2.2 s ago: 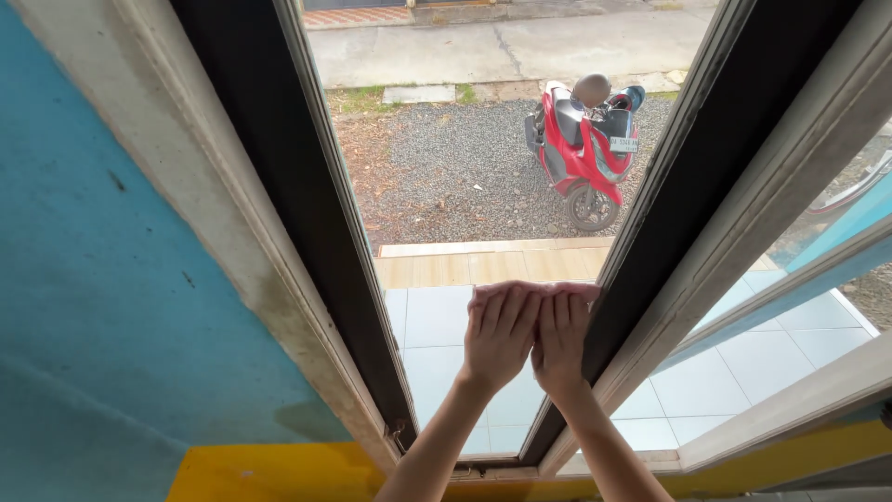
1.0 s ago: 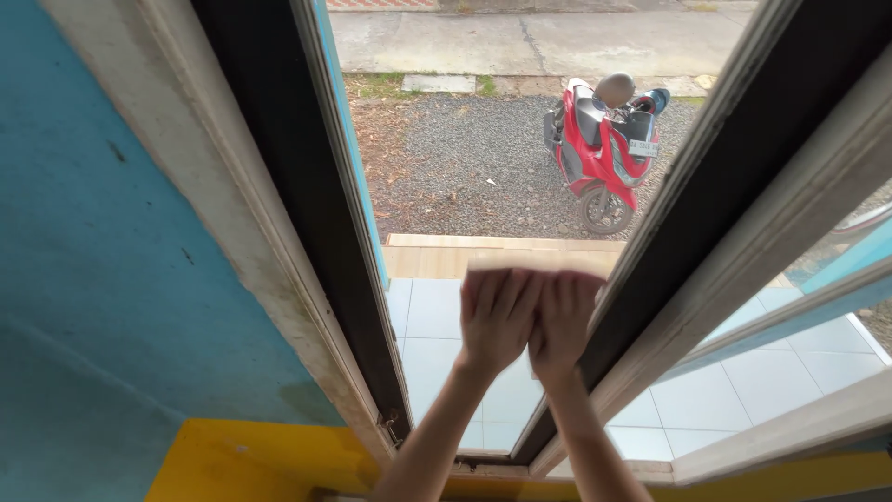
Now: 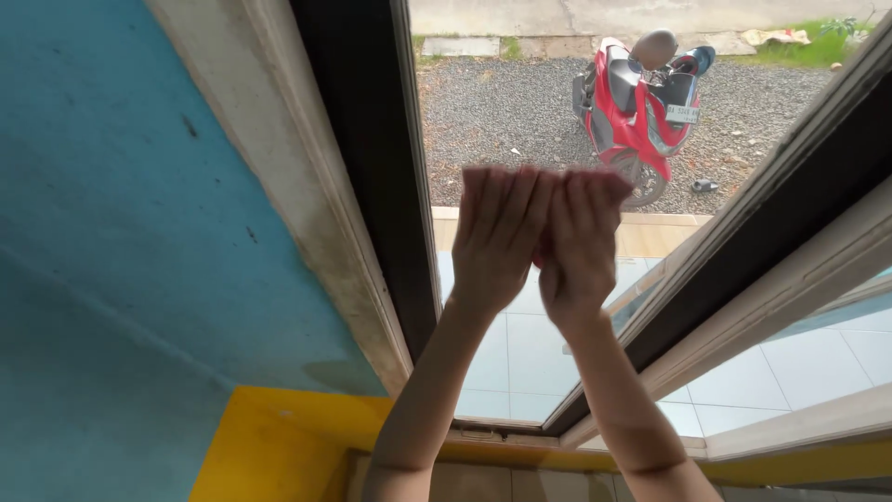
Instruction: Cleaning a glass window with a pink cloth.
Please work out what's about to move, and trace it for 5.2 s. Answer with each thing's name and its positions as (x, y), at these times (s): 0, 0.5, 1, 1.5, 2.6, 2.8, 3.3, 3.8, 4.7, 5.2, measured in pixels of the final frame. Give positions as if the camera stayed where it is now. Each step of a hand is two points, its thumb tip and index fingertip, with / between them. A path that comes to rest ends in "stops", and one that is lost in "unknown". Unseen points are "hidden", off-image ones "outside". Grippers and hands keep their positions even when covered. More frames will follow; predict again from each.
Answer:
pink cloth: (544, 206) (507, 261) (502, 282) (516, 248) (570, 205) (537, 277) (588, 216) (622, 166) (578, 227) (575, 255)
left hand: (539, 226)/(542, 186) (505, 270)/(505, 241) (501, 294)/(495, 266) (515, 262)/(510, 227) (554, 234)/(567, 189) (538, 286)/(535, 255) (574, 238)/(587, 199) (606, 194)/(627, 147) (569, 238)/(583, 206) (568, 264)/(583, 235)
right hand: (550, 239)/(556, 198) (515, 283)/(515, 254) (509, 300)/(508, 276) (528, 269)/(525, 240) (582, 238)/(581, 211) (554, 292)/(549, 271) (600, 245)/(602, 217) (635, 206)/(632, 168) (578, 254)/(592, 223) (576, 272)/(590, 247)

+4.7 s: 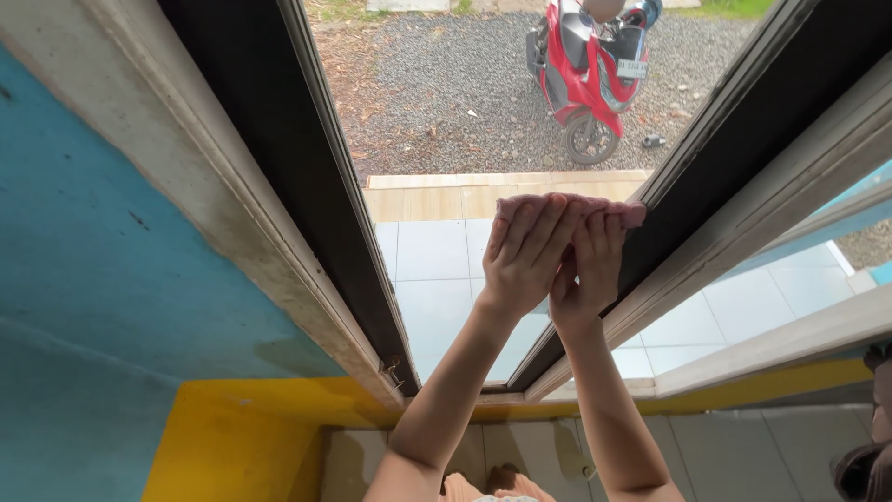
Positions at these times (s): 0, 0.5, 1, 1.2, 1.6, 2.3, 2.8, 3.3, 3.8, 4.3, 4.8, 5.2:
pink cloth: (569, 226) (566, 253) (551, 248) (550, 256) (553, 273) (532, 313) (521, 301) (510, 244) (516, 242) (516, 239) (507, 249) (534, 259)
left hand: (560, 237)/(574, 204) (559, 263)/(573, 233) (546, 263)/(553, 237) (545, 264)/(550, 238) (546, 280)/(553, 259) (534, 324)/(534, 304) (520, 307)/(518, 284) (507, 250)/(509, 229) (513, 250)/(513, 227) (515, 250)/(510, 221) (509, 258)/(501, 235) (535, 277)/(531, 244)
right hand: (570, 254)/(583, 222) (567, 270)/(581, 244) (565, 281)/(564, 246) (567, 284)/(563, 256) (562, 296)/(560, 270) (543, 330)/(542, 310) (531, 313)/(531, 292) (519, 255)/(520, 232) (515, 254)/(523, 230) (516, 255)/(524, 231) (512, 263)/(516, 240) (536, 275)/(549, 249)

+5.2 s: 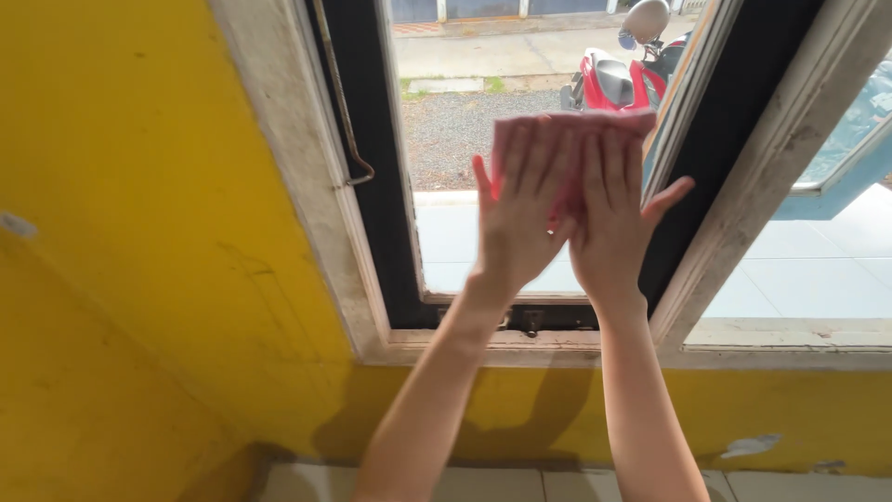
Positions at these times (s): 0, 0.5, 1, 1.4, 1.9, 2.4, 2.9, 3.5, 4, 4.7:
pink cloth: (569, 167) (547, 217) (476, 243) (525, 238) (574, 231) (464, 234) (599, 236) (499, 234) (488, 237) (591, 244)
left hand: (571, 211)/(562, 135) (536, 242)/(536, 193) (468, 269)/(461, 224) (518, 259)/(518, 215) (553, 266)/(555, 217) (449, 260)/(437, 210) (588, 268)/(593, 218) (482, 263)/(475, 214) (493, 260)/(479, 215) (566, 269)/(574, 225)
right hand: (573, 194)/(592, 143) (544, 258)/(565, 204) (489, 282)/(492, 226) (547, 274)/(549, 224) (564, 253)/(600, 210) (490, 271)/(480, 215) (602, 262)/(627, 217) (504, 257)/(512, 209) (504, 262)/(500, 219) (586, 254)/(615, 213)

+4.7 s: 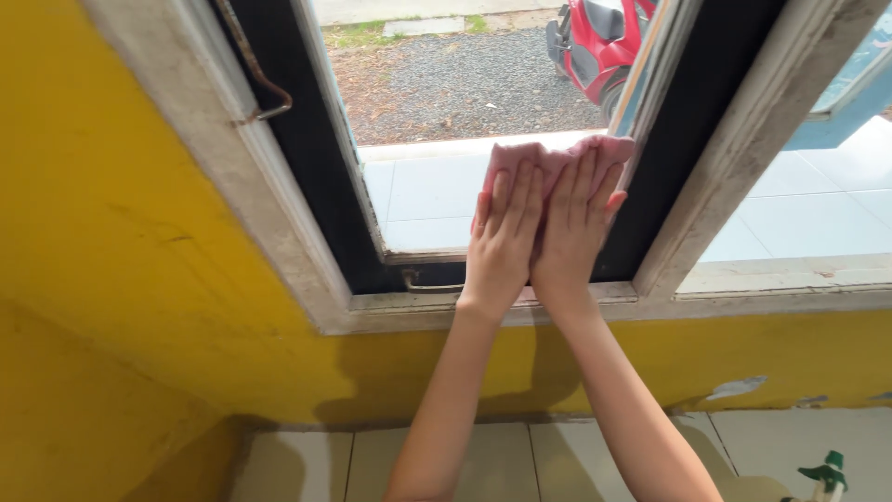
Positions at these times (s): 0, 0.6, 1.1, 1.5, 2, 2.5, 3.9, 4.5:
pink cloth: (552, 194) (429, 196) (566, 185) (550, 179) (415, 194) (480, 192) (463, 193) (556, 183)
left hand: (529, 222)/(533, 175) (424, 219)/(408, 170) (555, 214)/(560, 160) (522, 218)/(531, 164) (409, 222)/(399, 172) (482, 213)/(466, 163) (468, 217)/(448, 169) (532, 213)/(540, 163)
right hand: (547, 205)/(574, 160) (446, 229)/(433, 173) (566, 208)/(583, 158) (538, 197)/(566, 148) (426, 219)/(420, 166) (497, 214)/(493, 164) (481, 218)/(476, 167) (542, 197)/(573, 148)

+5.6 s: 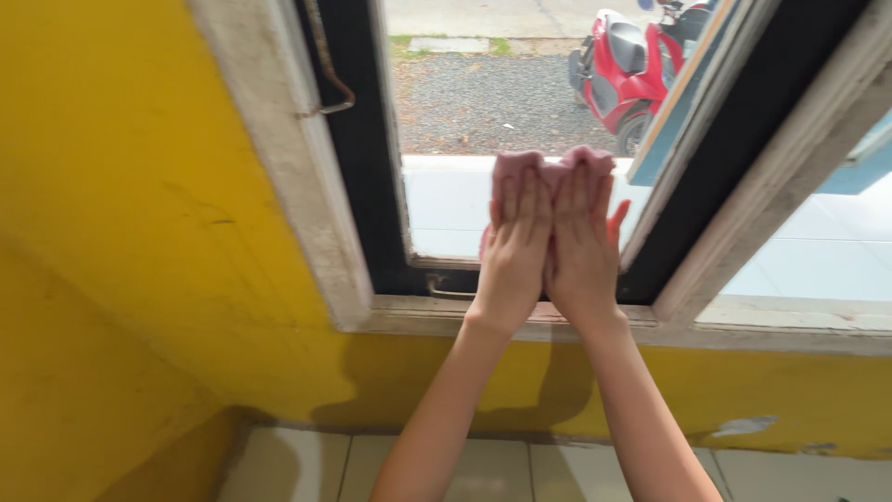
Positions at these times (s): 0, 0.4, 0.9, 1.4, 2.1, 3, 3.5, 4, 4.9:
pink cloth: (551, 205) (601, 208) (482, 204) (460, 211) (575, 216) (463, 210) (591, 223) (555, 217) (522, 213)
left hand: (542, 231)/(543, 182) (577, 239)/(591, 189) (469, 231)/(469, 181) (461, 233)/(451, 184) (550, 241)/(563, 196) (464, 233)/(452, 187) (581, 252)/(592, 202) (535, 241)/(541, 198) (518, 233)/(518, 191)
right hand: (550, 229)/(562, 179) (586, 230)/(621, 182) (484, 227)/(492, 174) (481, 240)/(470, 182) (557, 231)/(591, 184) (482, 238)/(476, 186) (587, 245)/(606, 202) (544, 234)/(566, 187) (531, 238)/(534, 190)

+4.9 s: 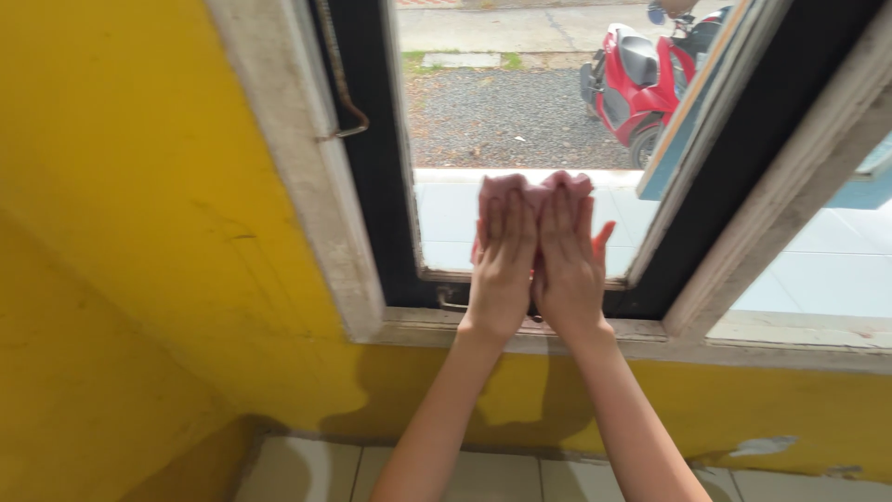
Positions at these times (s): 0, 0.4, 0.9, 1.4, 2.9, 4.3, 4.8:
pink cloth: (535, 224) (598, 232) (523, 220) (483, 223) (468, 212) (476, 209) (512, 214)
left hand: (531, 244)/(531, 204) (587, 260)/(597, 212) (506, 247)/(506, 202) (483, 246)/(472, 201) (459, 241)/(453, 189) (460, 233)/(459, 188) (504, 231)/(501, 189)
right hand: (545, 249)/(547, 202) (594, 249)/(621, 206) (520, 244)/(530, 195) (497, 249)/(494, 198) (475, 244)/(469, 190) (476, 234)/(477, 182) (528, 242)/(524, 192)

